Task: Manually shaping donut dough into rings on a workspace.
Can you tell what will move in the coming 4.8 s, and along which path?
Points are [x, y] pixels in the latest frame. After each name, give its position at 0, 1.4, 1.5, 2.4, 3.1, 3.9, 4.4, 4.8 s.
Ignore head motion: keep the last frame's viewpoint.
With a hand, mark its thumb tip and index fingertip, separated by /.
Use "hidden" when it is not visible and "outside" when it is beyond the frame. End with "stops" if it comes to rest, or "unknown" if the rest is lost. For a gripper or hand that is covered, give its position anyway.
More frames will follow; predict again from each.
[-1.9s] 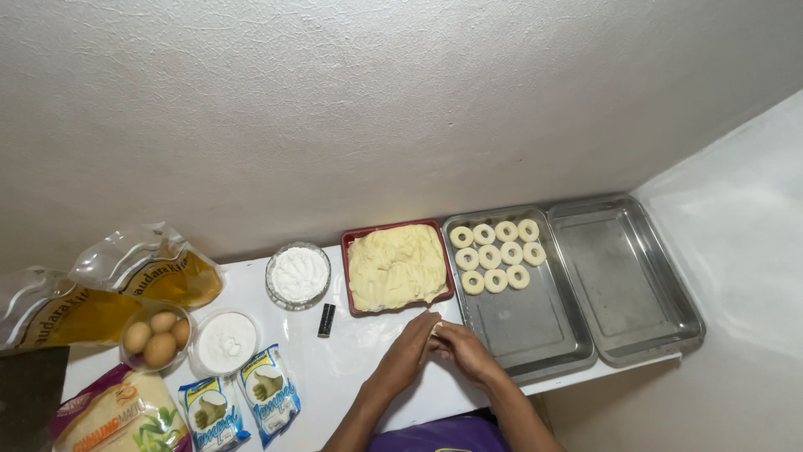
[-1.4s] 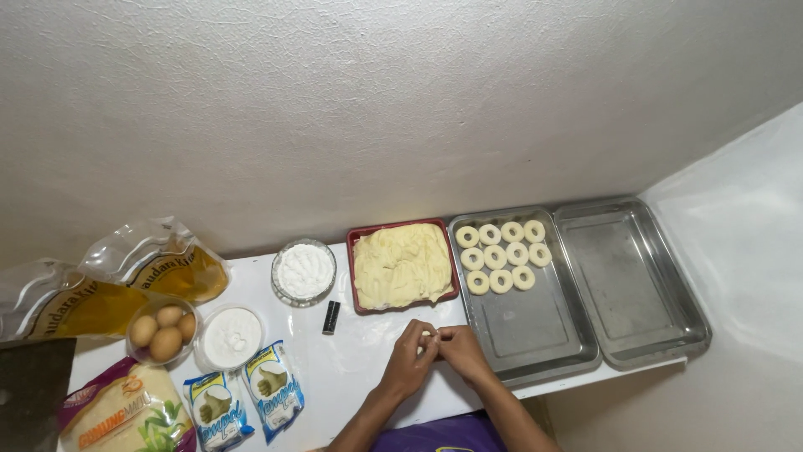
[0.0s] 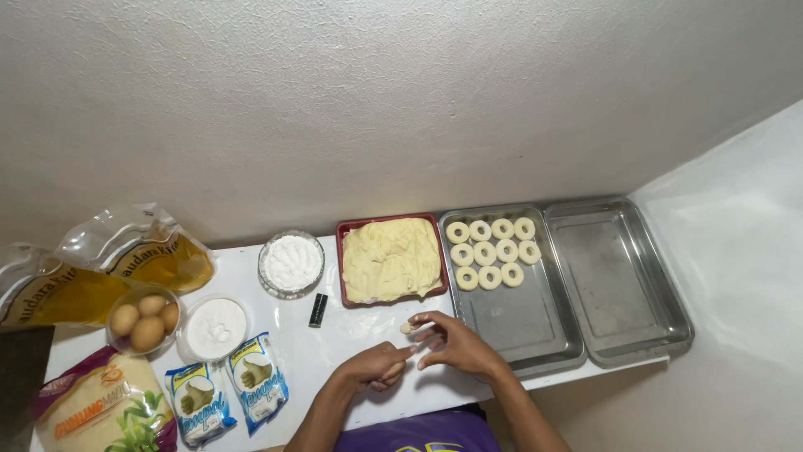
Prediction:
hand-sized lump of pale dough: hidden hidden hidden hidden [390, 328] [414, 329] [422, 332] [451, 315]
left hand: [411, 346]/[387, 371] [395, 306]/[388, 341] [378, 298]/[376, 336] [410, 319]/[401, 340] [379, 297]/[397, 325] [397, 310]/[421, 317] [402, 316]/[418, 335] [386, 327]/[386, 331]
right hand: [417, 369]/[409, 321] [424, 337]/[405, 323] [421, 340]/[410, 318] [397, 400]/[412, 379] [408, 336]/[403, 314] [410, 349]/[405, 313] [429, 318]/[420, 326] [438, 307]/[433, 312]

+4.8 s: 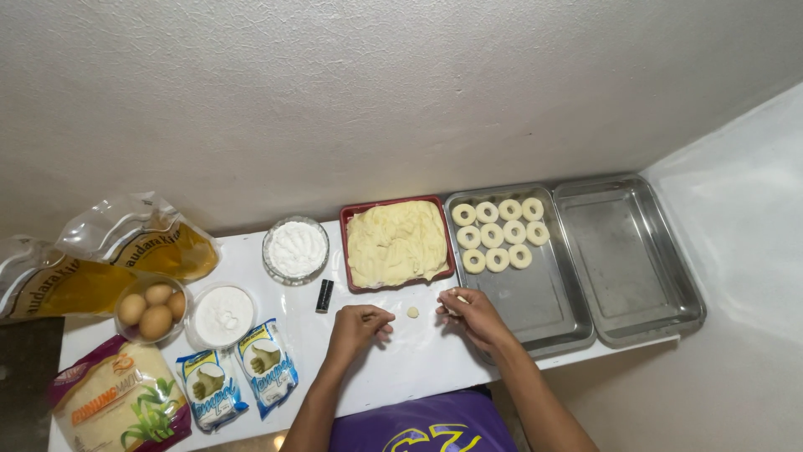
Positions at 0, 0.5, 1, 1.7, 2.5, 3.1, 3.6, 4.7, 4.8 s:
hand-sized lump of pale dough: [457, 303] [443, 311] [428, 320] [429, 330] [431, 318] [428, 323] [426, 322] [434, 307] [432, 307]
left hand: [391, 315]/[392, 319] [390, 309]/[390, 330] [382, 310]/[388, 332] [391, 315]/[396, 337] [386, 320]/[393, 343] [378, 309]/[388, 316] stops
right hand: [444, 294]/[438, 300] [411, 325]/[413, 308] [428, 309]/[425, 306] [412, 304]/[407, 292] [430, 289]/[421, 303] [419, 296]/[416, 312] [424, 288]/[431, 317] [436, 276]/[424, 304] [433, 281]/[421, 303]

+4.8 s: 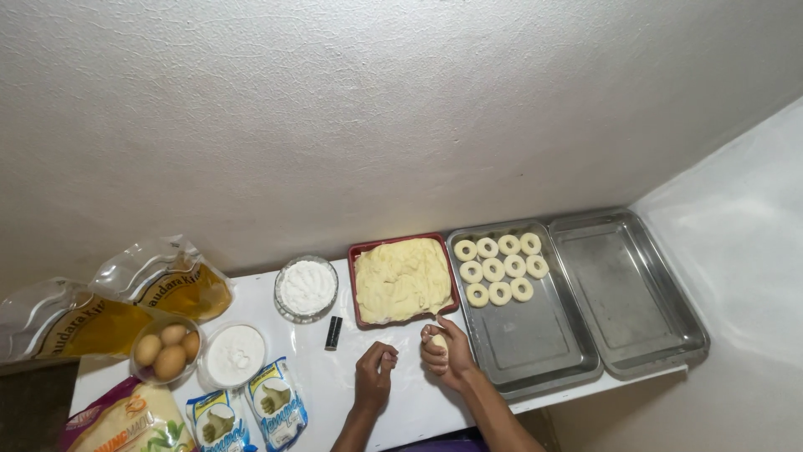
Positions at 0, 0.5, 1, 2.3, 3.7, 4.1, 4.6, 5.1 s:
hand-sized lump of pale dough: [439, 343] [441, 354] [427, 346] [438, 345] [427, 360] stops
right hand: [439, 316]/[428, 339] [441, 313]/[433, 338] [422, 327]/[416, 329] [434, 314]/[431, 339] [412, 340]/[413, 346] [414, 337]/[412, 341] [412, 339]/[411, 338] [413, 332]/[408, 336]

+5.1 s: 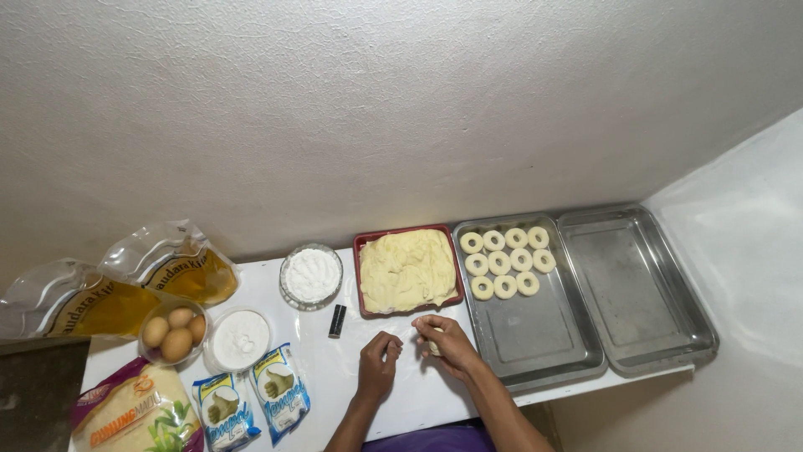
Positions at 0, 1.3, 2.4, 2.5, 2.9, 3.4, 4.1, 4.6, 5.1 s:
hand-sized lump of pale dough: [433, 348] [431, 341] [449, 330] [443, 334] [442, 328] [441, 338] [443, 304] [444, 279] [449, 289]
right hand: [417, 323]/[411, 327] [424, 320]/[417, 320] [449, 300]/[447, 330] [443, 309]/[435, 323] [443, 303]/[431, 320] [442, 302]/[430, 316] [417, 300]/[430, 281] [432, 282]/[434, 280] [431, 301]/[437, 274]

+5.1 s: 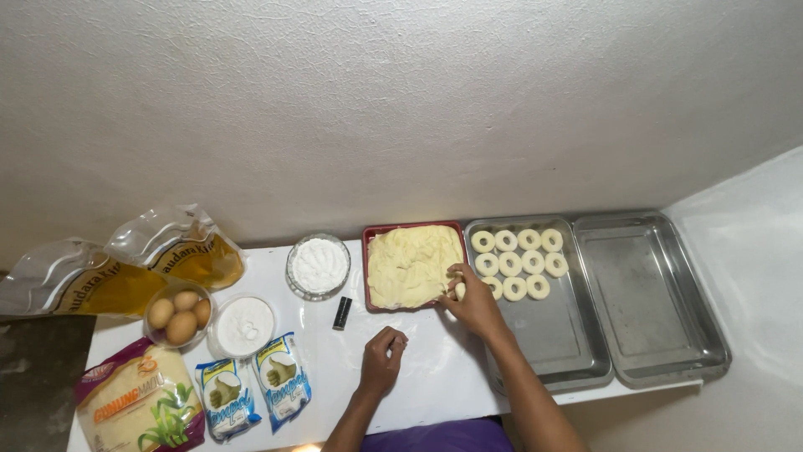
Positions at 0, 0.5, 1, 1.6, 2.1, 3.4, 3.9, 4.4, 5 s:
hand-sized lump of pale dough: [459, 290] [444, 289] [458, 288] [457, 312] [458, 311] [452, 313] [448, 327] [457, 323] [446, 310]
right hand: [440, 301]/[448, 274] [436, 293]/[441, 282] [447, 291]/[450, 289] [446, 286]/[451, 292] [461, 276]/[460, 308] [459, 281]/[441, 302] [433, 297]/[424, 281] [460, 287]/[443, 300] [456, 281]/[434, 295]

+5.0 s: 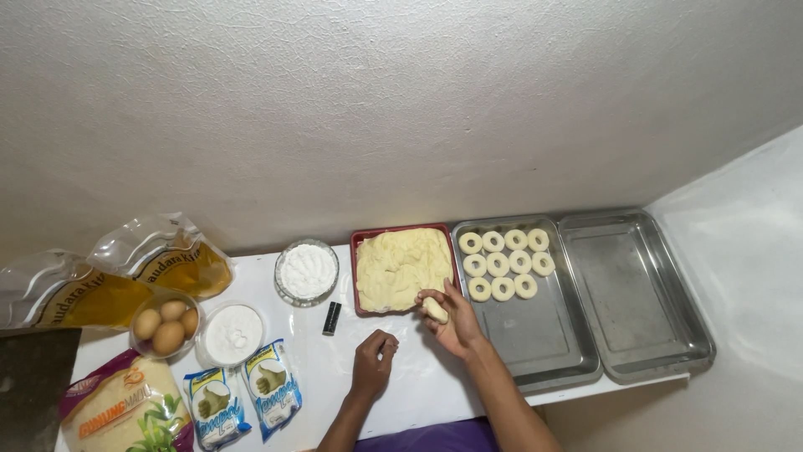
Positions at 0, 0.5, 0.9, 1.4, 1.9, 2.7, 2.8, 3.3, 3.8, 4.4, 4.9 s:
hand-sized lump of pale dough: [435, 310] [436, 316] [437, 320] [423, 323] [374, 353] [333, 325] [335, 326] [351, 307] [346, 308] [350, 305] [378, 309]
left hand: [390, 340]/[393, 346] [391, 340]/[394, 345] [393, 338]/[394, 344] [378, 326]/[387, 319] [375, 316]/[377, 342] [316, 321]/[331, 304] [315, 320]/[336, 308] [337, 308]/[350, 296] [317, 318]/[342, 298] [319, 315]/[342, 292] [337, 317]/[374, 290]
right hand: [445, 280]/[423, 295] [435, 282]/[417, 293] [434, 289]/[432, 307] [416, 323]/[415, 311] [423, 327]/[417, 319] [379, 362]/[374, 336] [385, 354]/[381, 345] [385, 357]/[385, 321] [377, 377]/[380, 331] [366, 416]/[370, 359] [379, 391]/[382, 341]

